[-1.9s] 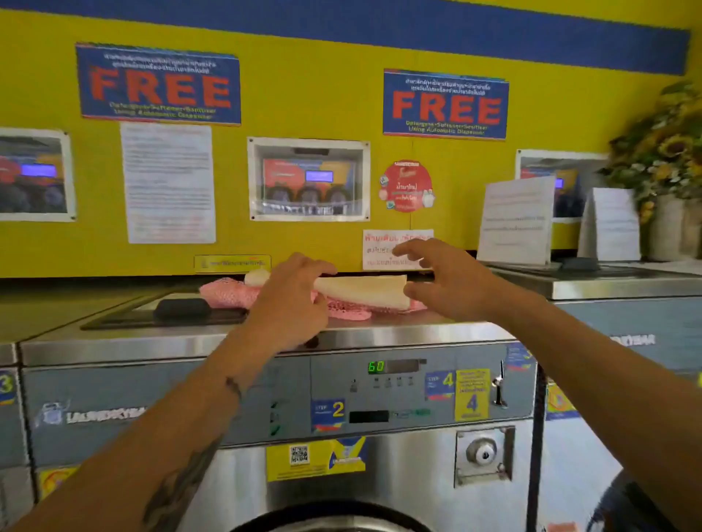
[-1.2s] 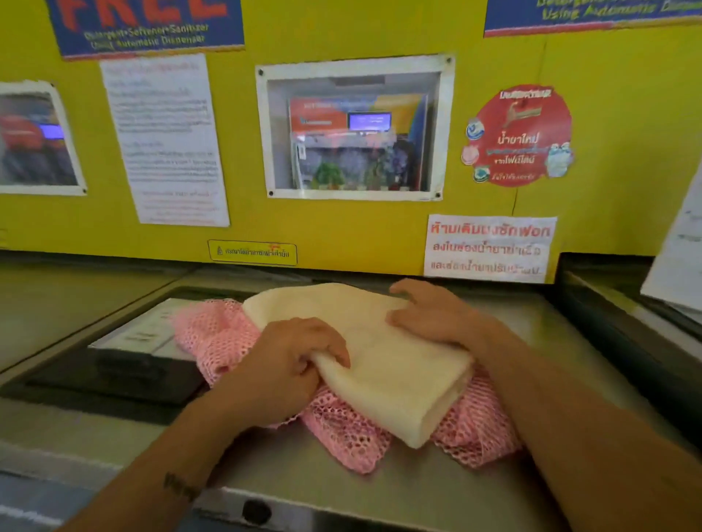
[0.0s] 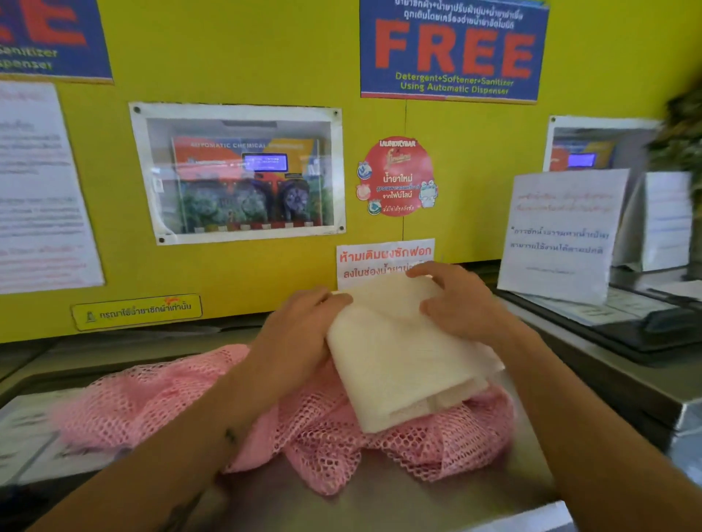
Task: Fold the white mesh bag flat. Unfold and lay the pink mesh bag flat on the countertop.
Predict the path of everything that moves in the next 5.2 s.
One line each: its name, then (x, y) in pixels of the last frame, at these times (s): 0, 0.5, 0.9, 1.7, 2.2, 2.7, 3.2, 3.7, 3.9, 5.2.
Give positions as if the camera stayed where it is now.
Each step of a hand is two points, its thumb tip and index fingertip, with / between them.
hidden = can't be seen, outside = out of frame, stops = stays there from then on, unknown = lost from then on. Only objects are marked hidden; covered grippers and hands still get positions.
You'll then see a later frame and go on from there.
white mesh bag: (400, 349) (478, 372) (473, 376) (449, 393) stops
pink mesh bag: (400, 441) (400, 441) (327, 404) (280, 394) (425, 343) (402, 347) stops
pink mesh bag: (165, 400) (165, 400) (165, 400) (165, 400) (165, 400) (165, 400) (141, 427) (211, 375) (209, 388) (178, 361)
left hand: (341, 330)/(356, 296) (417, 361)/(410, 331) (322, 371)/(323, 340) (272, 377)/(272, 363) (337, 382)/(349, 353) (308, 373)/(324, 350) (117, 375)/(128, 362) (173, 351)/(178, 323) (174, 385)/(192, 340) (106, 372)/(109, 294)
right hand: (436, 299)/(414, 267) (439, 342)/(439, 315) (459, 373)/(438, 339) (310, 397)/(294, 355) (458, 344)/(447, 315) (403, 336)/(379, 291) (208, 408)/(187, 382) (268, 325)/(263, 308) (226, 375)/(229, 340) (296, 319)/(285, 306)

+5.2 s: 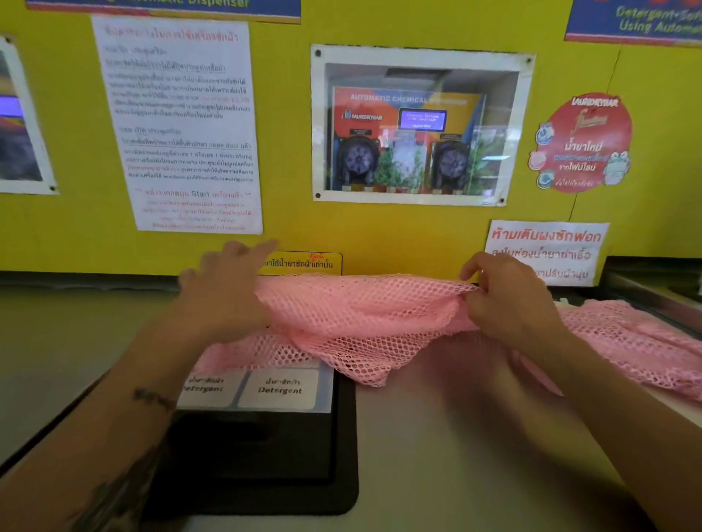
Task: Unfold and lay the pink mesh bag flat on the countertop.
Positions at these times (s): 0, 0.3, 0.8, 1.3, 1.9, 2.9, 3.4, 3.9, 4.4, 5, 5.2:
pink mesh bag: (346, 320) (311, 318) (323, 334) (329, 347) (324, 343) (307, 321) (362, 423) (351, 420) (352, 415) (342, 392) (350, 397)
left hand: (289, 320)/(290, 244) (365, 353)/(365, 301) (321, 275)/(324, 302) (319, 300)/(330, 299) (234, 293)/(249, 294) (307, 228)/(313, 238) (339, 290)/(361, 275) (254, 331)/(248, 324) (266, 311)/(256, 284) (231, 267)/(215, 238) (273, 284)/(263, 257)
right hand: (469, 295)/(457, 280) (433, 327)/(432, 293) (395, 361)/(401, 300) (403, 342)/(385, 301) (507, 305)/(502, 304) (427, 340)/(422, 301) (438, 338)/(425, 301) (512, 333)/(476, 312) (424, 320)/(404, 309) (460, 290)/(450, 255) (449, 318)/(437, 291)

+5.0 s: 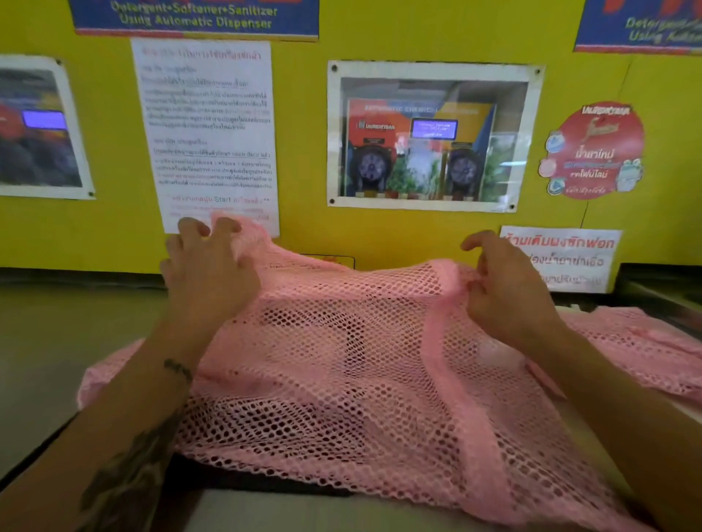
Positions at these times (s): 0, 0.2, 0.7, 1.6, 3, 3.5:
pink mesh bag: (351, 384) (359, 391) (354, 403) (333, 406) (276, 388) (262, 411)
left hand: (250, 267)/(236, 240) (288, 284)/(279, 258) (325, 381)/(318, 329) (224, 379)/(196, 348) (132, 342)/(118, 328) (185, 336)/(176, 296)
right hand: (467, 293)/(457, 259) (457, 320)/(445, 294) (445, 324)/(444, 318) (361, 411)/(343, 347) (231, 256)/(214, 248) (240, 246)/(230, 246)

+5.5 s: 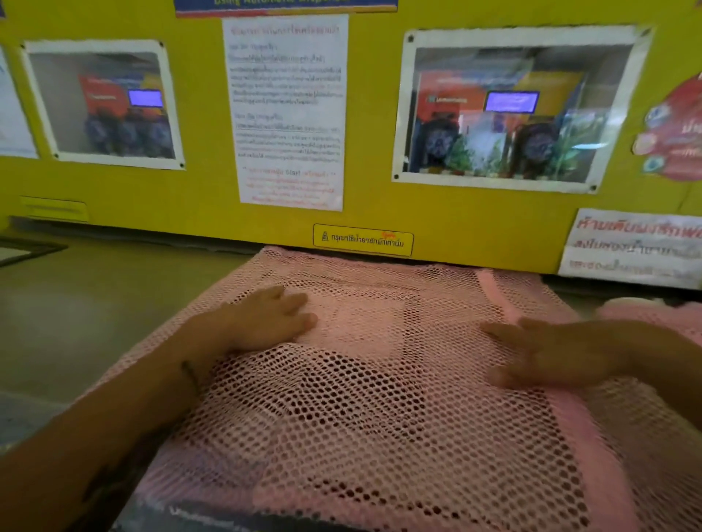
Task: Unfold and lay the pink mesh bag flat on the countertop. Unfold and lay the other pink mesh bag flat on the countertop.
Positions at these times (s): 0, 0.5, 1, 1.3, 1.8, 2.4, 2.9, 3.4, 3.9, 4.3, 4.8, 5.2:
pink mesh bag: (656, 318) (656, 318) (656, 318) (656, 318) outside outside outside (694, 347) outside outside (417, 321) (282, 331)
pink mesh bag: (373, 389) (378, 407) (381, 412) (405, 380) stops

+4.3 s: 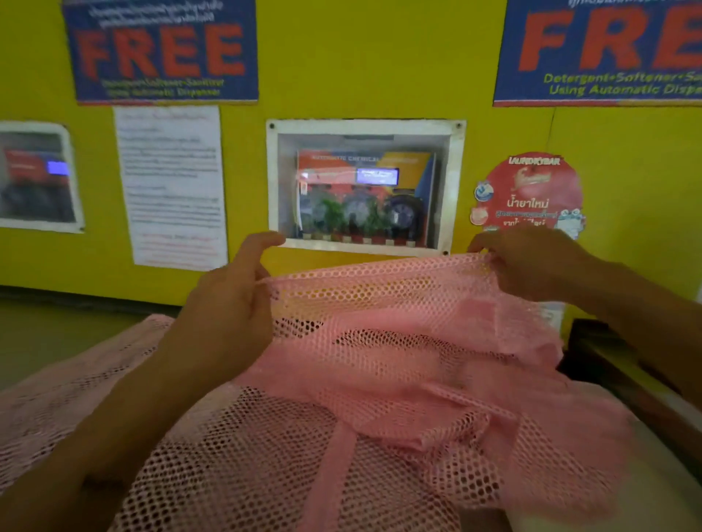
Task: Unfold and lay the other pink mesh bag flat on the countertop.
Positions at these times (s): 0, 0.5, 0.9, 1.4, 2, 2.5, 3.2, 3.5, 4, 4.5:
pink mesh bag: (428, 367) (167, 399) (67, 407) (94, 458) (133, 463) (166, 436) (245, 483) (259, 477) (224, 478) (267, 502)
left hand: (260, 280)/(281, 232) outside outside (46, 399)/(65, 377) (184, 364)/(206, 331) (349, 454)/(328, 454) (332, 355)/(334, 329) (308, 496)/(322, 400) outside/(324, 412) (214, 516)/(229, 465)
right hand: (495, 263)/(465, 251) (284, 239)/(274, 228) (154, 247)/(137, 223) (151, 343)/(154, 338) (280, 346)/(273, 326) (335, 368)/(320, 354) (414, 361)/(402, 362) (414, 350)/(400, 333) (404, 348)/(382, 321) (390, 350)/(380, 330)

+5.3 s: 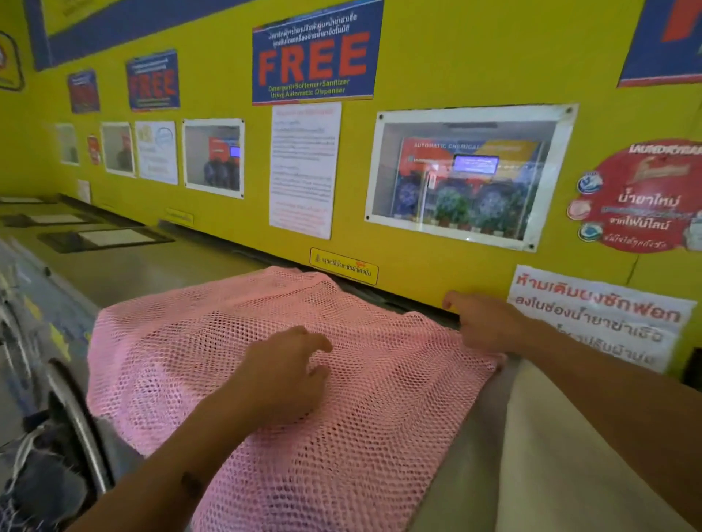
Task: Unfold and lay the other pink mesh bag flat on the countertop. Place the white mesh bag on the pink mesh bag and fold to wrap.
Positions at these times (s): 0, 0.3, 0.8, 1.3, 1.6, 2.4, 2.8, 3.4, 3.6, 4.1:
white mesh bag: (576, 466) (576, 466) (576, 466) (576, 466) (576, 466) (576, 466) (576, 466) (576, 466) (576, 466) (548, 478)
pink mesh bag: (302, 378) (294, 374) (287, 374) (266, 356) (248, 354) (180, 317) (194, 317) (165, 297) stops
pink mesh bag: (302, 411) (293, 395) (286, 395) (266, 376) (238, 373) (178, 329) (192, 328) (162, 305) stops
left hand: (334, 366)/(339, 342) (469, 468)/(441, 389) (401, 430)/(432, 357) (359, 390)/(403, 379) (255, 348)/(278, 345) (163, 278)/(178, 273) (207, 293)/(223, 282) (291, 275)/(309, 266) (383, 314)/(407, 308) (493, 452)/(497, 388)
right hand: (465, 332)/(445, 313) (475, 345)/(437, 325) (467, 372)/(424, 320) (445, 324)/(418, 283) (371, 262)/(341, 228) (263, 258)/(252, 237) (255, 284)/(262, 274) (362, 299)/(361, 282) (495, 337)/(491, 316) (526, 414)/(549, 397)

